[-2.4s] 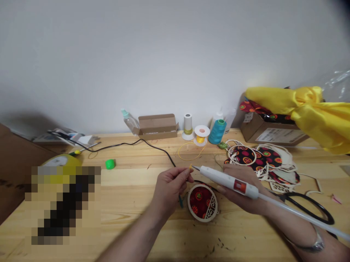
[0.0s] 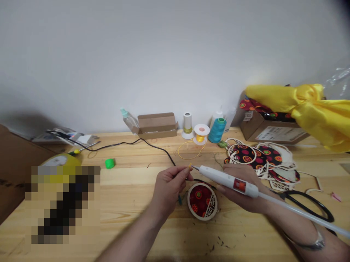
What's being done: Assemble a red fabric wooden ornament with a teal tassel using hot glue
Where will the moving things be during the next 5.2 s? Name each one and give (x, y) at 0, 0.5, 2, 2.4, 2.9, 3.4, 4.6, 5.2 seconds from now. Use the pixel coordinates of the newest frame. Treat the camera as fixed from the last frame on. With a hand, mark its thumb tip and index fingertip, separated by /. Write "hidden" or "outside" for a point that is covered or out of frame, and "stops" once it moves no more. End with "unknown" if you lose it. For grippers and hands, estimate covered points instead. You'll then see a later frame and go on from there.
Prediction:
teal tassel: (179, 198) (180, 198) (180, 199) (180, 199) (182, 199) (184, 204) stops

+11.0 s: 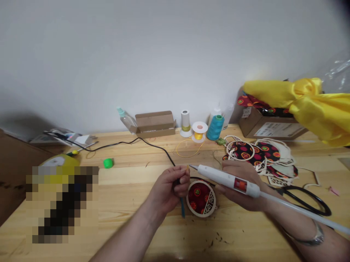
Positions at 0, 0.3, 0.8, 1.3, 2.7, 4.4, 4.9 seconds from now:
white hot glue gun: (227, 180) (227, 180) (226, 181) (227, 177) (227, 180) (223, 174) (221, 176)
teal tassel: (182, 202) (182, 201) (183, 202) (182, 201) (182, 201) (231, 227) (218, 220)
left hand: (189, 171)/(186, 176) (188, 171)/(186, 176) (189, 170)/(187, 176) (190, 171)/(187, 176) (189, 170)/(186, 176) outside/(285, 258) outside
right hand: (214, 184)/(227, 190) (214, 184)/(226, 191) (213, 184)/(226, 189) (215, 180)/(228, 187) (214, 182)/(227, 190) (211, 176)/(218, 176) (211, 180)/(215, 179)

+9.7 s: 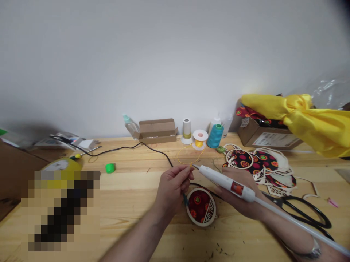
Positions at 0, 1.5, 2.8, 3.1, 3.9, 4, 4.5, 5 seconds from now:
white hot glue gun: (226, 183) (227, 184) (227, 185) (227, 185) (226, 183) (227, 182) (218, 171) (215, 177)
teal tassel: (185, 199) (186, 200) (185, 198) (185, 198) (184, 198) (184, 198) (181, 192) (179, 194)
left hand: (193, 167)/(194, 169) (193, 168)/(195, 170) (192, 168)/(194, 171) (192, 168)/(194, 173) (192, 167)/(193, 169) (192, 167)/(193, 170) (184, 163)/(186, 163) (182, 162)/(184, 163)
right hand: (213, 185)/(226, 193) (213, 186)/(226, 193) (216, 187)/(225, 195) (215, 187)/(226, 195) (216, 185)/(227, 194) (216, 183)/(227, 192) (217, 179)/(220, 177) (227, 184)/(219, 180)

